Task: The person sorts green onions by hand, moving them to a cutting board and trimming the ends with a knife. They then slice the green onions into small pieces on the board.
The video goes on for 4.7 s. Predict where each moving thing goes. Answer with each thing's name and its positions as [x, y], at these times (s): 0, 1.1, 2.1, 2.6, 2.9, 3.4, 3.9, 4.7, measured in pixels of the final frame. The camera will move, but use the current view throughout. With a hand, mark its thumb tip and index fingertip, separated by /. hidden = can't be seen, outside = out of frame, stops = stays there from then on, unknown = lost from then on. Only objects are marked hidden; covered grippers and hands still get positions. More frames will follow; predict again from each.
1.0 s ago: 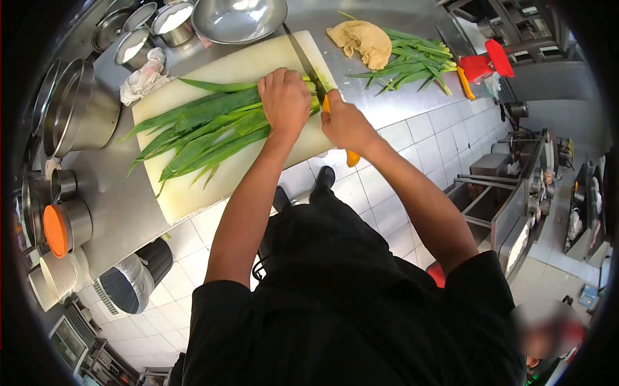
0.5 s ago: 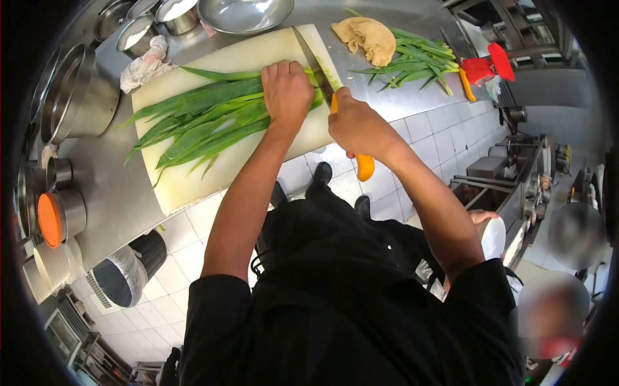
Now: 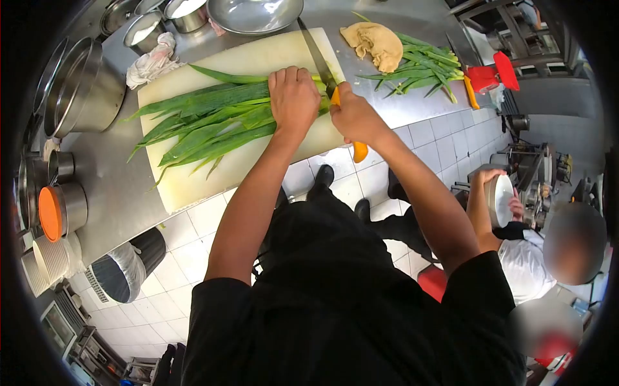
chef's knife with orange handle: [331, 87] [338, 99] [303, 122] [301, 126] [303, 139] [289, 105] [290, 106] [283, 122]
bunch of long green onions: [226, 116] [223, 122] [192, 144] [193, 147] [190, 147] [190, 146] [185, 150] [182, 150]
left hand: [308, 77]/[307, 79] [300, 82]/[298, 81] [261, 95]/[260, 91] [261, 94]/[260, 91] [261, 94]/[259, 91] [257, 96]/[255, 90] [255, 97]/[250, 95] [252, 96]/[250, 98]
right hand: [336, 106]/[341, 100] [344, 125]/[350, 116] [314, 141]/[322, 134] [311, 146]/[322, 143] [312, 163]/[320, 151] [299, 126]/[305, 112] [301, 125]/[307, 110] [293, 148]/[300, 136]

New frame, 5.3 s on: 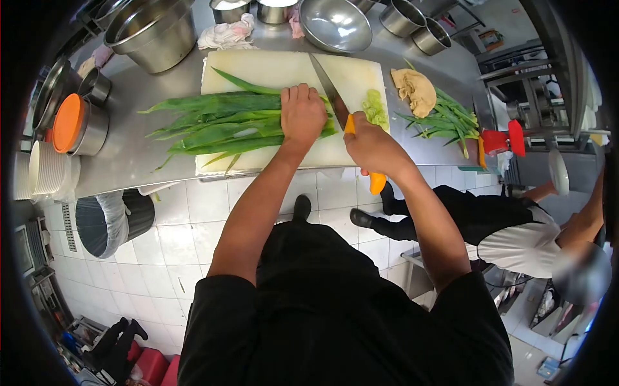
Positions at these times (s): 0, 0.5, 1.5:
chef's knife with orange handle: [344, 118] [336, 135] [343, 128]
right hand: [350, 136]/[355, 131] [338, 155]/[345, 147] [349, 149]/[354, 144]

